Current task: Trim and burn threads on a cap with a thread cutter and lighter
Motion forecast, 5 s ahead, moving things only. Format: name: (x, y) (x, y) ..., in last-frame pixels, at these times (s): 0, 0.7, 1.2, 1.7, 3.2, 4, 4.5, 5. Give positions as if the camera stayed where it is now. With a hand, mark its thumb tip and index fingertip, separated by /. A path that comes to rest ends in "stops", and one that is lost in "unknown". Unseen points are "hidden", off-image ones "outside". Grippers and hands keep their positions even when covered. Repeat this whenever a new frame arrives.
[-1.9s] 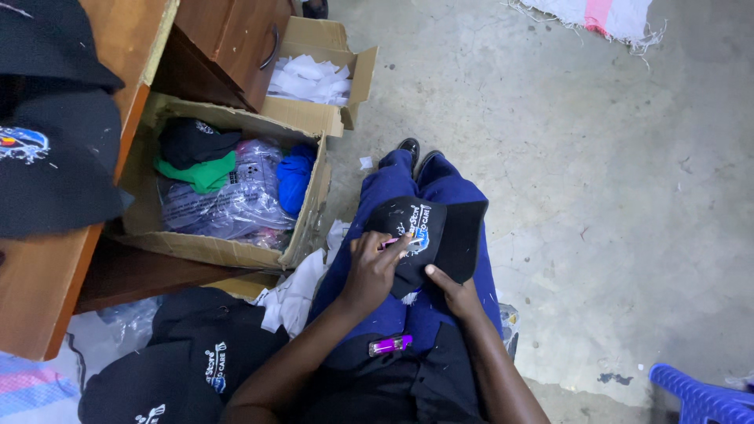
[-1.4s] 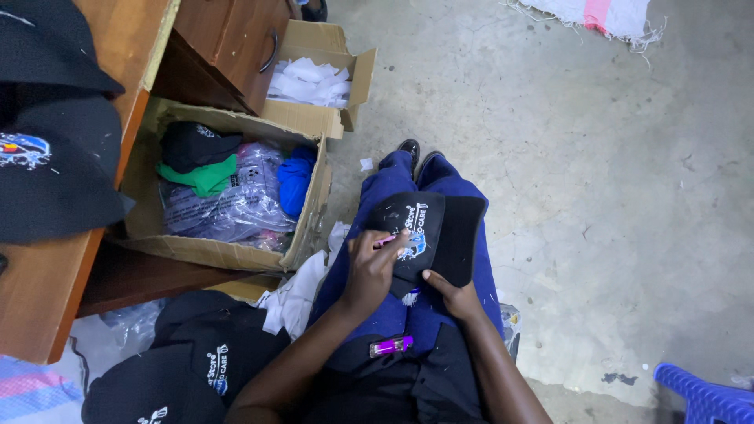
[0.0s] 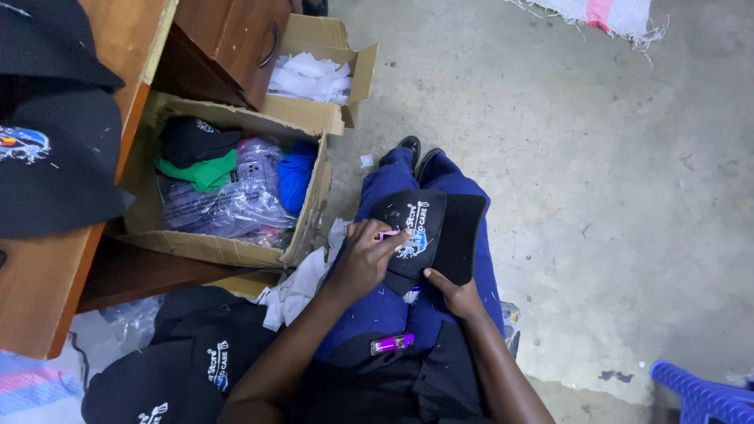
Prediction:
pink thread cutter: (392, 233) (392, 235) (392, 235) (393, 238) (415, 257) stops
left hand: (399, 253)/(411, 243) (393, 249)/(410, 247) (396, 251)/(410, 242) (402, 257)/(411, 239) (417, 275)/(419, 254) stops
right hand: (427, 278)/(427, 267) (427, 276)/(427, 265) (426, 277)/(425, 264) (428, 274)/(431, 259) (426, 274)/(428, 264) (427, 266)/(427, 256) stops

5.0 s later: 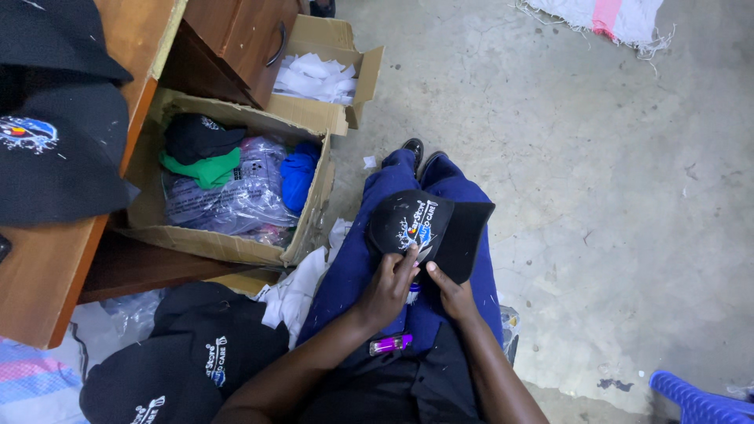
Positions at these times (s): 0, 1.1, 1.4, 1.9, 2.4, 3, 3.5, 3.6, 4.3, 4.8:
pink thread cutter: (417, 259) (414, 254) (413, 253) (412, 254) (387, 255) (389, 245) (391, 233) stops
left hand: (419, 277)/(419, 254) (416, 271)/(416, 250) (414, 270)/(416, 250) (412, 270)/(413, 250) (399, 268)/(394, 237) (394, 258)/(403, 238) (401, 250)/(411, 234) (401, 256)/(412, 242) (404, 255)/(412, 237) (397, 252)/(405, 236)
right hand: (430, 267)/(428, 253) (435, 264)/(433, 247) (436, 268)/(435, 251) (432, 272)/(434, 254) (434, 272)/(436, 255) (442, 268)/(444, 250) (433, 257)/(440, 239) (437, 259)/(444, 239) (441, 261)/(441, 250) (444, 262)/(442, 250)

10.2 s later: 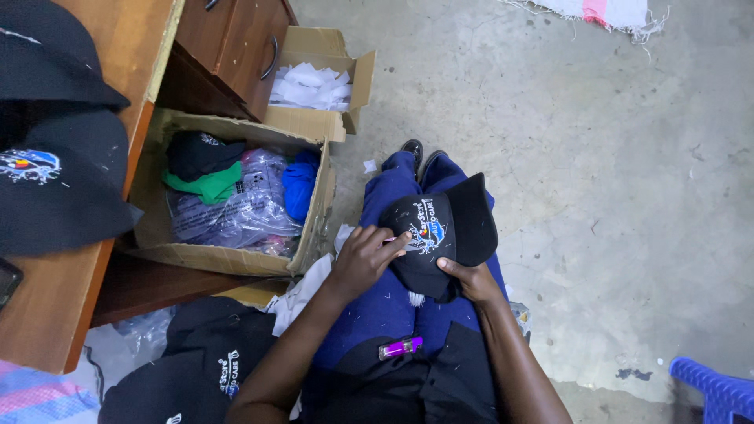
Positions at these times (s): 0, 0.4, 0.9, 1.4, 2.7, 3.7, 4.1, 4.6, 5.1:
pink thread cutter: (397, 240) (398, 240) (398, 242) (396, 242) (391, 237) (393, 241) (387, 231) stops
left hand: (405, 259)/(411, 245) (409, 259)/(411, 249) (407, 256)/(412, 245) (405, 257)/(406, 249) (402, 253)/(404, 242) (401, 256)/(408, 240) (394, 250)/(404, 238) (396, 243)/(412, 234) (394, 244)/(406, 236)

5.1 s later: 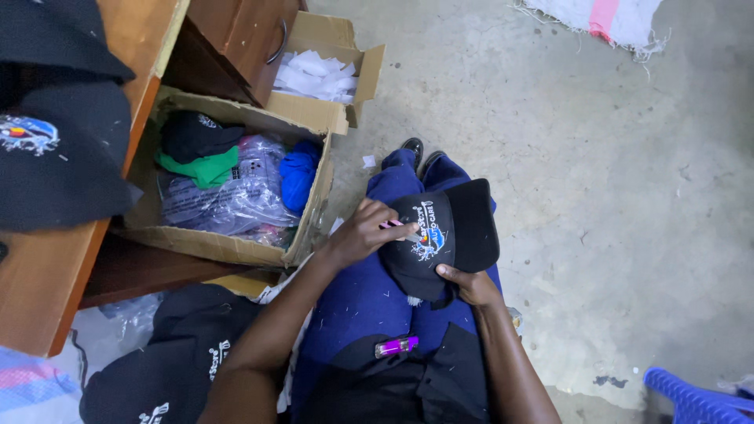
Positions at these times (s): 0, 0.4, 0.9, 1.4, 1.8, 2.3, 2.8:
pink thread cutter: (398, 225) (397, 228) (394, 239) (400, 245) (404, 246) (402, 248) (398, 245)
left hand: (402, 243)/(415, 236) (401, 243)/(413, 236) (401, 257)/(411, 240) (407, 259)/(415, 238) (409, 257)/(417, 245) (410, 256)/(417, 240) (397, 259)/(404, 239)

